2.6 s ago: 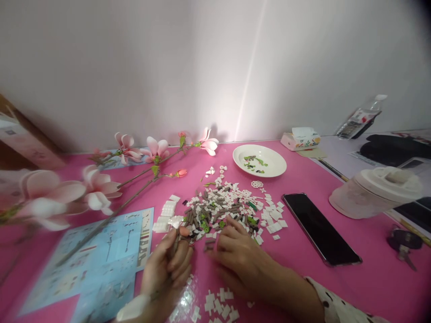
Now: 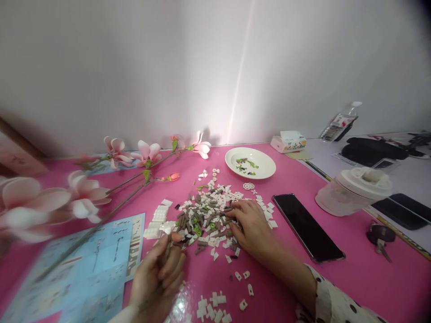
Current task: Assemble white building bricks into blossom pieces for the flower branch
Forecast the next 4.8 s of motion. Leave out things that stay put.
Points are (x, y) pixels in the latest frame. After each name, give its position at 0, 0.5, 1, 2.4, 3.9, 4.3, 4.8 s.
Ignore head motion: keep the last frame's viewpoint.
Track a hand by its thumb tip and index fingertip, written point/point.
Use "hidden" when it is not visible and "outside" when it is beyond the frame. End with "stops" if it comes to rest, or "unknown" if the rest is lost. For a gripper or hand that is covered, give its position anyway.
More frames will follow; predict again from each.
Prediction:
brown brick stem with round white blossom hub: (169, 234) (170, 235) (170, 235) (177, 238) stops
left hand: (171, 233)/(180, 241) (169, 234)/(180, 241) (171, 234)/(182, 241) (175, 237)/(188, 245) stops
right hand: (232, 220)/(226, 217) (231, 221)/(228, 219) (231, 220)/(227, 219) (225, 257)/(223, 261) (215, 252)/(212, 249) (239, 255)/(226, 239) (233, 216)/(231, 219)

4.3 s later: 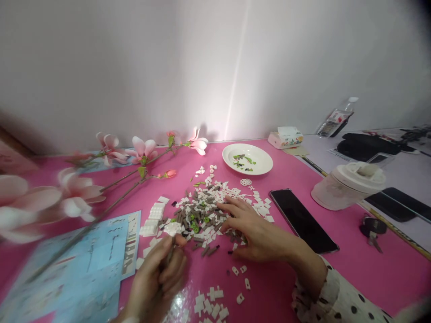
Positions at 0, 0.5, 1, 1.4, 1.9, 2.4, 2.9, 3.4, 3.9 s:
right hand: (236, 251)/(224, 235) (230, 212)/(228, 215) (230, 227)/(243, 248) (227, 223)/(233, 236) (221, 238)/(220, 245) (217, 240)/(217, 249) (217, 246)/(211, 252) (216, 242)/(211, 247) (214, 240)/(206, 218)

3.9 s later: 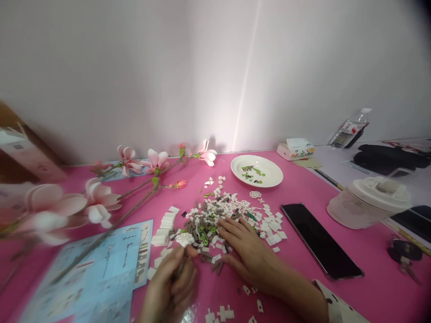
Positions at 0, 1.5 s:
right hand: (224, 255)/(215, 230) (223, 254)/(210, 239)

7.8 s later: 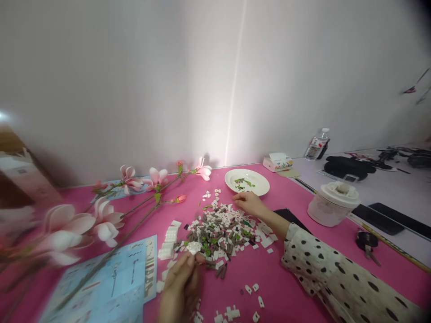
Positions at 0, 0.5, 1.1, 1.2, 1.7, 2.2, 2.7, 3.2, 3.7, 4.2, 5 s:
brown brick stem with round white blossom hub: (193, 250) (189, 248) (190, 248) (190, 248) (191, 248) (194, 250) (200, 255) (207, 261) (214, 269) (212, 265) (209, 268)
small white clip brick: hidden hidden (227, 210) (225, 212) (221, 211) (220, 238) (218, 252) (228, 271) (229, 274) (223, 277) (222, 278)
left hand: (194, 252)/(199, 264) (191, 250)/(196, 260) (191, 250)/(199, 258) (191, 250)/(199, 258) (191, 249)/(200, 258) (194, 252)/(203, 263) (202, 257)/(203, 272) (210, 266)/(208, 278) (223, 280)/(221, 279) (222, 272)/(211, 280) (219, 273)/(216, 277)
right hand: (232, 199)/(232, 198) (228, 205)/(229, 202) (224, 209)/(226, 210) (223, 211)/(224, 213) (220, 211)/(223, 216) (220, 236)/(222, 235) (217, 255)/(219, 250) (230, 276)/(228, 275) (226, 273)/(225, 277) (222, 282)/(225, 279) (220, 282)/(220, 278)

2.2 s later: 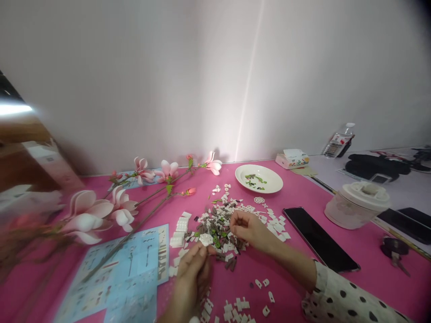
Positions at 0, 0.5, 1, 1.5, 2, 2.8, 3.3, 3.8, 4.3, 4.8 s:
brown brick stem with round white blossom hub: (205, 241) (211, 246) (218, 253) (225, 261) (223, 257) (220, 259) (222, 265) (226, 265) (225, 263) (223, 260)
small white clip brick: (231, 232) (229, 246) (239, 265) (240, 267) (234, 270) (232, 271) (234, 273) (236, 270) (236, 268) hidden
left hand: (206, 243)/(213, 254) (213, 249)/(214, 263) (222, 258)/(219, 269) (234, 272)/(232, 271) (234, 265)/(222, 271) (230, 266)/(226, 269) (230, 270)/(229, 275) (235, 273)/(233, 277) (237, 272)/(234, 272) (232, 264)/(227, 270)
right hand: (231, 230)/(233, 230) (228, 248)/(230, 244) (240, 269)/(238, 268) (237, 266)/(236, 269) (233, 274)/(236, 272) (230, 274)/(231, 270) (233, 280)/(233, 273) (233, 270)/(231, 272) (233, 268)/(230, 268) (240, 222)/(240, 210)

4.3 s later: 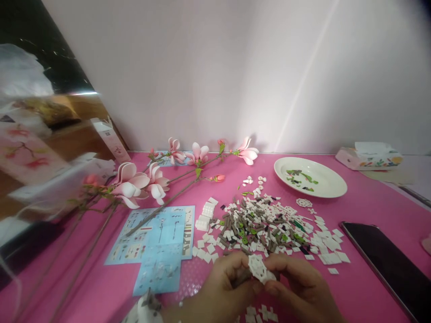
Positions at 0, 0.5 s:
left hand: (274, 287)/(266, 282) (267, 275)/(257, 276)
right hand: (265, 277)/(261, 274) (280, 226)/(278, 211)

